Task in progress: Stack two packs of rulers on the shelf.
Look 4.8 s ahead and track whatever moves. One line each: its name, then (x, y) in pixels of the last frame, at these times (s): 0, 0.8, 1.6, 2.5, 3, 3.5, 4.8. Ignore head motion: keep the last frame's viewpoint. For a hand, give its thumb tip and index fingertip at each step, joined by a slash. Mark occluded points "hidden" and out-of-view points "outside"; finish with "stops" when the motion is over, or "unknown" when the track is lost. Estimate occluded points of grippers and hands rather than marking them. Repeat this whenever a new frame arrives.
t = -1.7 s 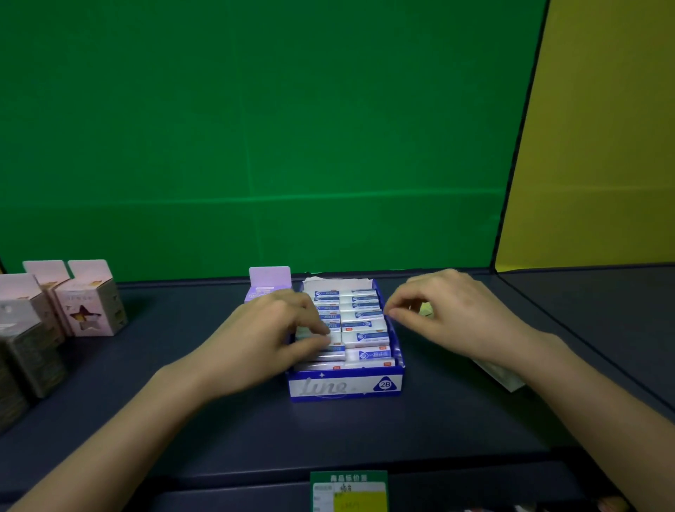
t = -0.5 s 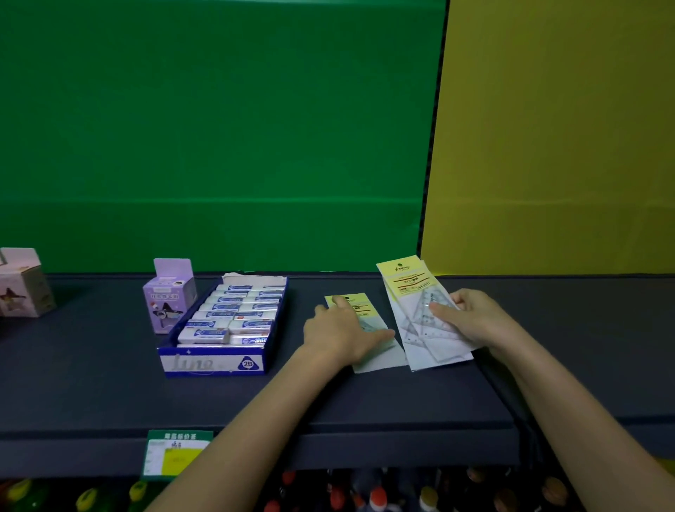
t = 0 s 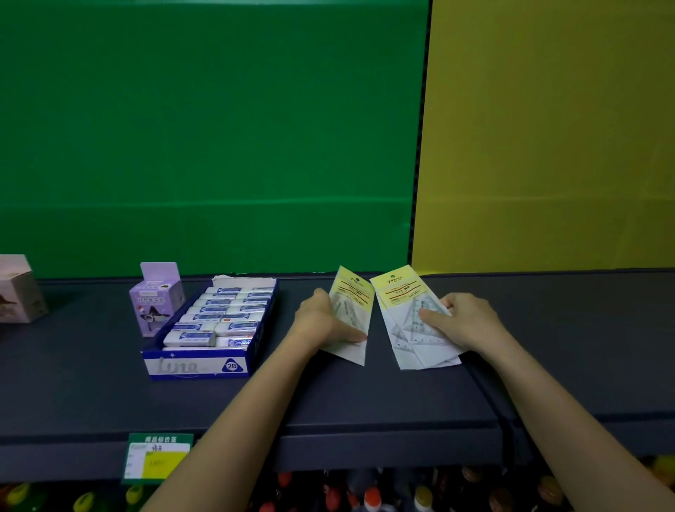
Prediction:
triangle ruler pack with yellow header: (412, 317) (186, 301) outside outside outside outside outside
triangle ruler pack with yellow header: (347, 315) (8, 325) hidden outside outside outside hidden
left hand: (366, 333)/(332, 305) (7, 345)/(8, 334) unknown
right hand: (419, 308)/(432, 318) (200, 278)/(209, 284) outside outside outside outside outside

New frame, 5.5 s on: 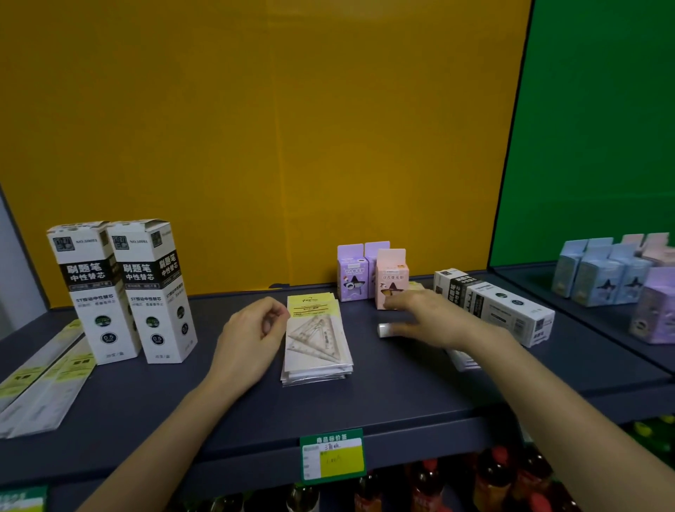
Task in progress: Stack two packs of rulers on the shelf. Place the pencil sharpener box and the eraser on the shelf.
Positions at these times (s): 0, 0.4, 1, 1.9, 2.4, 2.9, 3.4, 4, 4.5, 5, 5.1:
white eraser with blue sleeve: (394, 329) (406, 314) (491, 289) outside outside outside outside outside outside outside outside
pink pencil sharpener box: (391, 279) (391, 279) (391, 282) (612, 262) outside outside outside outside (669, 251) outside outside
left hand: (284, 313)/(288, 319) (344, 270)/(344, 272) (391, 256)/(389, 254) (625, 228)/(621, 225) outside outside outside outside outside/(672, 240) outside outside
right hand: (384, 325)/(381, 307) (396, 315)/(395, 307) (478, 292)/(466, 283) outside/(673, 287) outside outside outside outside outside outside outside

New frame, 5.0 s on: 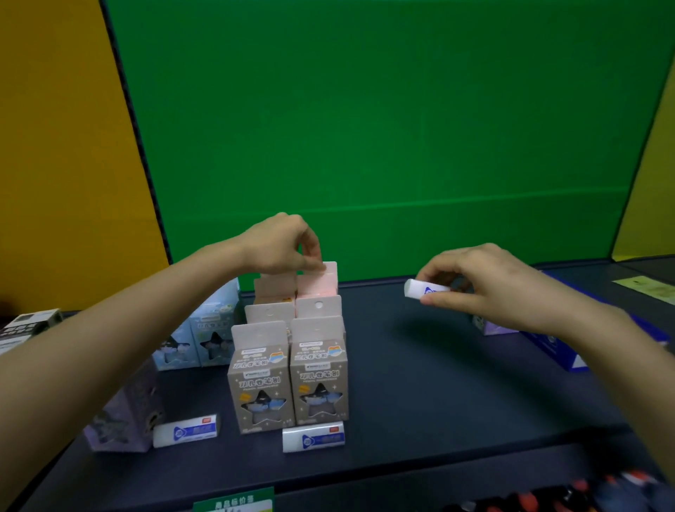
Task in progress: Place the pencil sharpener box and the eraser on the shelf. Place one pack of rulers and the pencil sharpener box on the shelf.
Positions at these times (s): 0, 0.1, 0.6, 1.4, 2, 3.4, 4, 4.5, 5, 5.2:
triangle ruler pack with yellow header: (652, 289) (652, 289) (652, 289) (652, 289) (652, 289) (652, 289) (672, 311) (659, 303) (617, 263) (565, 273)
white eraser with blue sleeve: (427, 290) (440, 291) (621, 264) (615, 293) (619, 319) (611, 326) (611, 326) (611, 326) hidden hidden
purple pencil sharpener box: (494, 320) (494, 320) (494, 320) (494, 320) (494, 320) (494, 320) (510, 296) (514, 285) (548, 285) (464, 296)
left hand: (326, 264)/(318, 264) (329, 246)/(321, 247) (539, 241)/(508, 244) (516, 329)/(501, 335) (507, 336)/(490, 344) (501, 321)/(484, 303) (575, 317)/(507, 293) (535, 308)/(524, 276) (578, 320)/(520, 258) (469, 335)/(424, 248)
right hand: (416, 297)/(411, 289) (428, 298)/(427, 287) (605, 276)/(610, 264) (609, 301)/(594, 294) (615, 330)/(593, 312) (674, 290)/(658, 289) outside outside outside (658, 271)/(644, 275)

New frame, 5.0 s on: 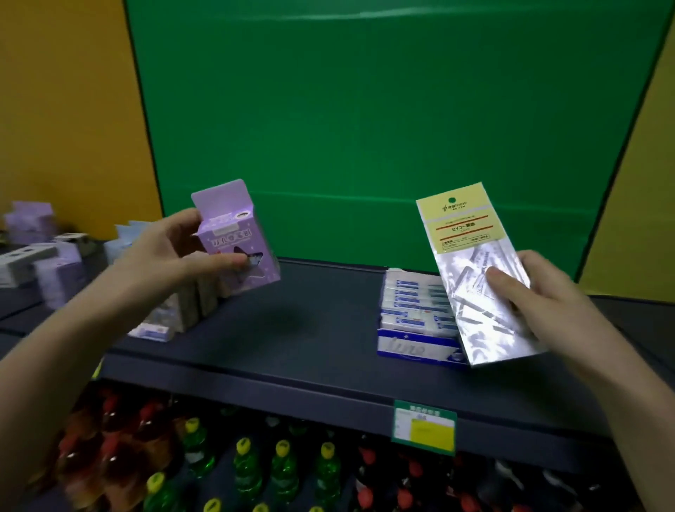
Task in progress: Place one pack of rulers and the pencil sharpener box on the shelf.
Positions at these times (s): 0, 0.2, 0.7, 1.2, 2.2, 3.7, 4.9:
triangle ruler pack with yellow header: (480, 274) (383, 270) (202, 246) (173, 222) (64, 219) (10, 223) outside
purple pencil sharpener box: (236, 239) (121, 218) outside (7, 199) (82, 271) (0, 262) hidden
left hand: (244, 265)/(248, 222) (132, 245)/(128, 192) outside (10, 206)/(29, 184) (84, 271)/(101, 251) outside outside
right hand: (484, 263)/(479, 267) (398, 262)/(393, 265) (233, 239)/(230, 244) (203, 219)/(198, 224) (29, 214)/(131, 222) (47, 227)/(29, 225) outside

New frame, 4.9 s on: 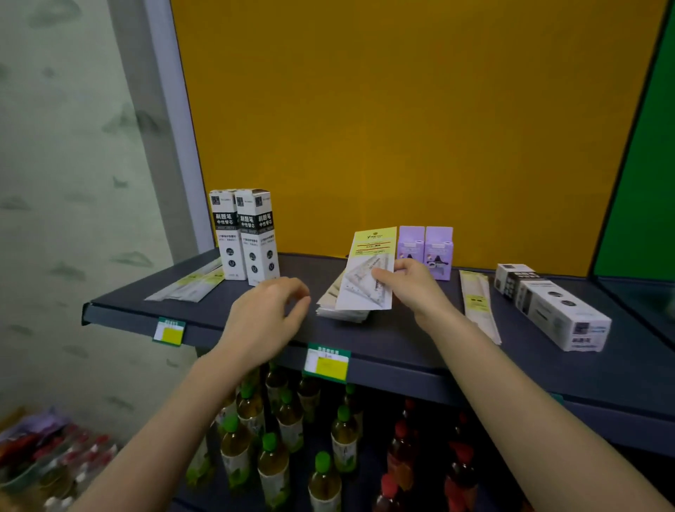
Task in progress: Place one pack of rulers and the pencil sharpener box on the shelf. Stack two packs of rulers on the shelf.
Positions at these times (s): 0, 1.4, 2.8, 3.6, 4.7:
triangle ruler pack with yellow header: (368, 268) (354, 285) stops
straight ruler pack with yellow label: (184, 281) (184, 281) (185, 274) (139, 248) (335, 290)
straight ruler pack with yellow label: (202, 284) (202, 284) (198, 272) (156, 245) (433, 289)
left hand: (308, 291)/(311, 289) (324, 281)/(331, 298) (181, 282)/(177, 280) (128, 257)/(143, 259) (325, 321)/(343, 314)
right hand: (373, 268)/(378, 269) (360, 280)/(371, 296) (185, 280)/(209, 285) (164, 259)/(159, 279) (458, 325)/(442, 356)

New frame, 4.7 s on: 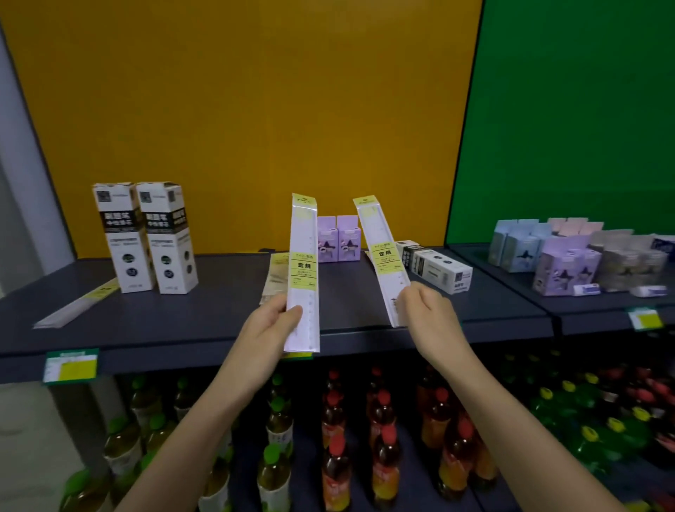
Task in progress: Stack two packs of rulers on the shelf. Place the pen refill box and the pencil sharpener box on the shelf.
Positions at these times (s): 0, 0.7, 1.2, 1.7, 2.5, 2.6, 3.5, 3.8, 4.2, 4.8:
straight ruler pack with yellow label: (303, 273) (365, 252) (377, 257) (393, 265) (391, 275) stops
straight ruler pack with yellow label: (384, 260) (393, 266) (396, 270) hidden hidden hidden hidden hidden hidden hidden
purple pencil sharpener box: (348, 240) (348, 240) (348, 240) (348, 240) (348, 240) (348, 240) (353, 235) (368, 206) (388, 205) (331, 222)
black and white pen refill box: (433, 266) (433, 266) (433, 266) (433, 266) (433, 266) (433, 266) (428, 276) (435, 252) (441, 238) (398, 228)
left hand: (303, 302)/(322, 291) (368, 264)/(361, 280) (381, 263)/(379, 281) (398, 260)/(393, 284) (401, 273)/(381, 283) (399, 258)/(379, 265) (359, 237)/(347, 219) (373, 211)/(360, 195) (390, 204)/(381, 187) (332, 226)/(323, 199)
right hand: (406, 283)/(401, 307) (399, 276)/(404, 288) (400, 277)/(415, 293) (428, 245)/(447, 269) (434, 235)/(443, 250) (430, 235)/(438, 241) (416, 259)/(429, 260) (431, 237)/(435, 240) (445, 223)/(435, 216) (399, 199)/(387, 193)

